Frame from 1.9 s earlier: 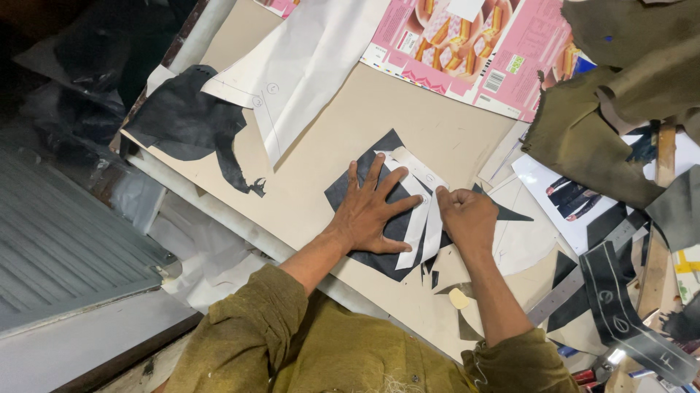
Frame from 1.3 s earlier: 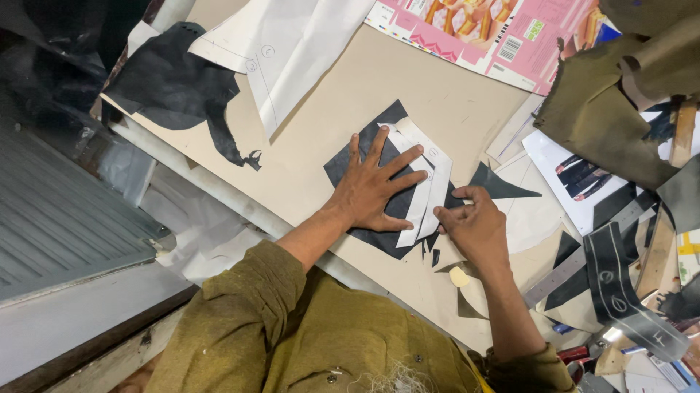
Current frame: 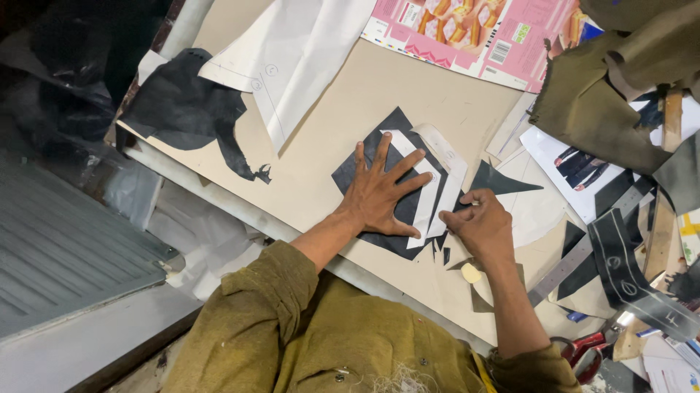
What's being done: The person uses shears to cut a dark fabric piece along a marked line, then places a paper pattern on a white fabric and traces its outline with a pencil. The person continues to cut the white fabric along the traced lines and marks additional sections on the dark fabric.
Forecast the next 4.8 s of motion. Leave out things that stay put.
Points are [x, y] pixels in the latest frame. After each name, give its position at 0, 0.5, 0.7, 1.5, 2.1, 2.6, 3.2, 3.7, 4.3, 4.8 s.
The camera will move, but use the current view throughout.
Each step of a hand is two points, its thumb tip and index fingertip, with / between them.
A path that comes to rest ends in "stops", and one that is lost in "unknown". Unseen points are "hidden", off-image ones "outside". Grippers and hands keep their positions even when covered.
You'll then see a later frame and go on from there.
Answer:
wide angled white paper pattern with markings: [455, 170] [554, 178] stops
round pale yellow tailor's chalk: [471, 273] [471, 273] [471, 273] [471, 273] [471, 273] [471, 273] [478, 262] [401, 118] [389, 112] [392, 115]
left hand: [415, 240]/[429, 177] [415, 240]/[428, 180] [412, 241]/[427, 182] [416, 235]/[430, 187] [417, 233]/[430, 186] [418, 250]/[434, 185] [425, 253]/[440, 186] [429, 252]/[443, 179] [434, 249]/[445, 175] [436, 250]/[446, 176]
right hand: [444, 216]/[464, 204] [471, 249]/[477, 240] [419, 264]/[421, 254] [417, 261]/[419, 256] [418, 257]/[419, 251] [484, 302]/[492, 292] [477, 269]/[492, 264] [416, 132]/[413, 120] [407, 128]/[404, 118] [416, 131]/[409, 120]

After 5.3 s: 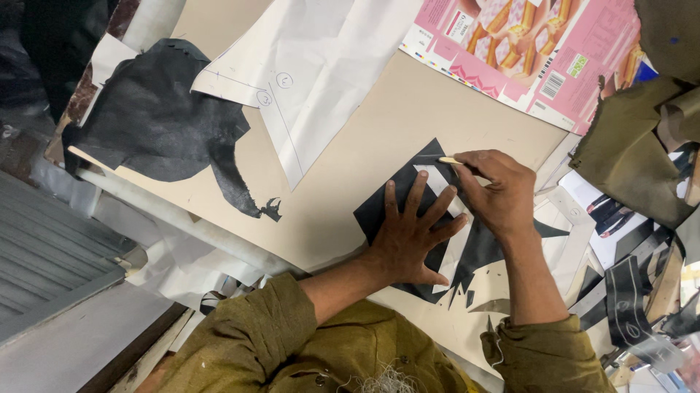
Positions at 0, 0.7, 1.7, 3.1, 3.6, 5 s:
round pale yellow tailor's chalk: [448, 160] [433, 156] [483, 200] [461, 170] [453, 149] [479, 235]
right hand: [459, 165]/[460, 155] [445, 163]/[442, 151] [485, 207]/[494, 196] [463, 176]/[471, 163] [459, 153]/[469, 141] [480, 237]/[490, 229]

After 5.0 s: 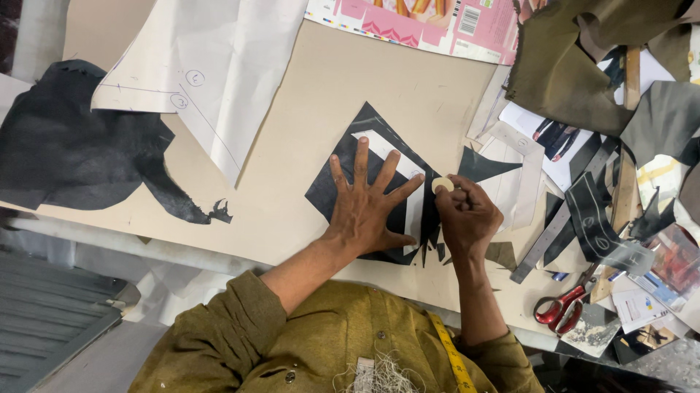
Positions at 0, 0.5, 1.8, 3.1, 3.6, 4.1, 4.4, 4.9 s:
round pale yellow tailor's chalk: [442, 186] [441, 200] [436, 231] [428, 251] [414, 257] [421, 255] [409, 258] [441, 249]
right hand: [442, 187]/[450, 177] [441, 203]/[450, 193] [436, 233]/[443, 223] [431, 258]/[429, 254] [422, 263]/[419, 258] [431, 261]/[428, 252] [416, 265]/[411, 260] [444, 253]/[447, 246]

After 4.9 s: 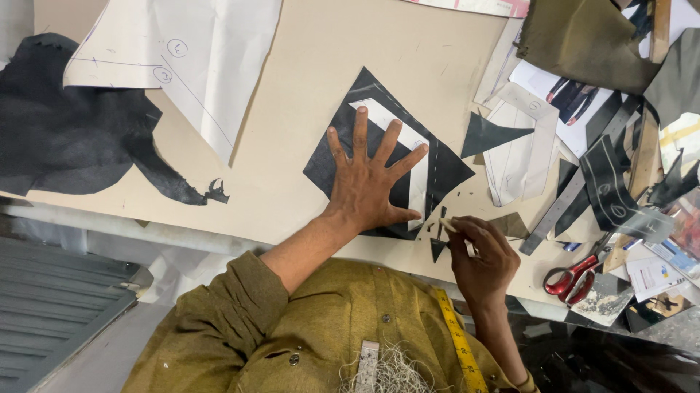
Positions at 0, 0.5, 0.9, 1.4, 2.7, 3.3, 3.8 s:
round pale yellow tailor's chalk: [447, 225] [425, 209] [405, 197] [445, 202] hidden hidden hidden
steel ruler: [568, 194] [568, 194] [568, 194] [568, 194] [392, 218] stops
left hand: [419, 223]/[427, 150] [407, 190]/[424, 146] [392, 141]/[393, 128] [427, 131]/[420, 103] [401, 139]/[435, 126] [400, 136]/[434, 122] [399, 134]/[434, 120]
right hand: [451, 229]/[454, 221] [422, 213]/[430, 202] [400, 200]/[409, 186] [459, 205]/[458, 195] [369, 272]/[359, 274] [373, 269]/[365, 267] [374, 264]/[365, 265]

